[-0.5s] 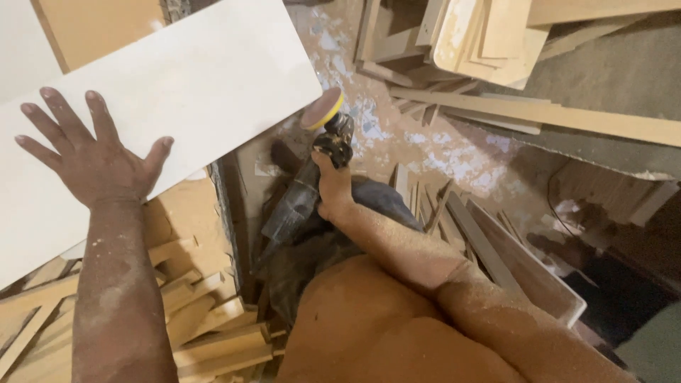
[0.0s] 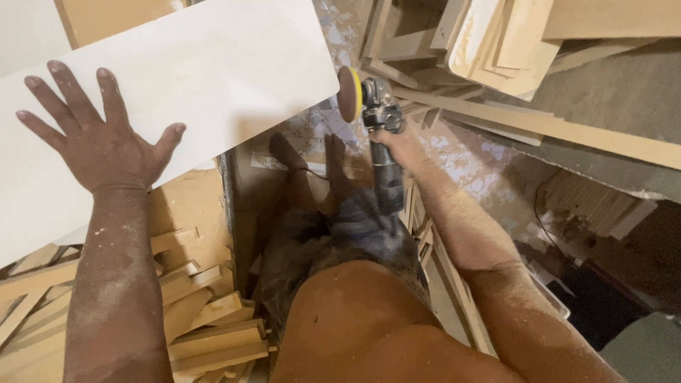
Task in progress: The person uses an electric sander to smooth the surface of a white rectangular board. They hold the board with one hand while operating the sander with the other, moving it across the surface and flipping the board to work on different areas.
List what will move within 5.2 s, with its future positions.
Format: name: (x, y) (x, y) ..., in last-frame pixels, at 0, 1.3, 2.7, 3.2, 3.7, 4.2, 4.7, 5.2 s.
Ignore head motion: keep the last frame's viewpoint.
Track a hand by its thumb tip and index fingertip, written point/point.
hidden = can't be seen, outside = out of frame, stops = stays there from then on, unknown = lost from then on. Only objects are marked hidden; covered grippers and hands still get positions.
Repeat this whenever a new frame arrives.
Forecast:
electric sander with yellow disc: (378, 133) (388, 85) outside outside outside outside outside (358, 13)
left hand: (185, 123)/(101, 71) (195, 128)/(120, 77) unknown
right hand: (370, 136)/(382, 118) (380, 91)/(387, 74) (371, 5)/outside outside (376, 14)/outside outside outside (359, 26)/(358, 7)

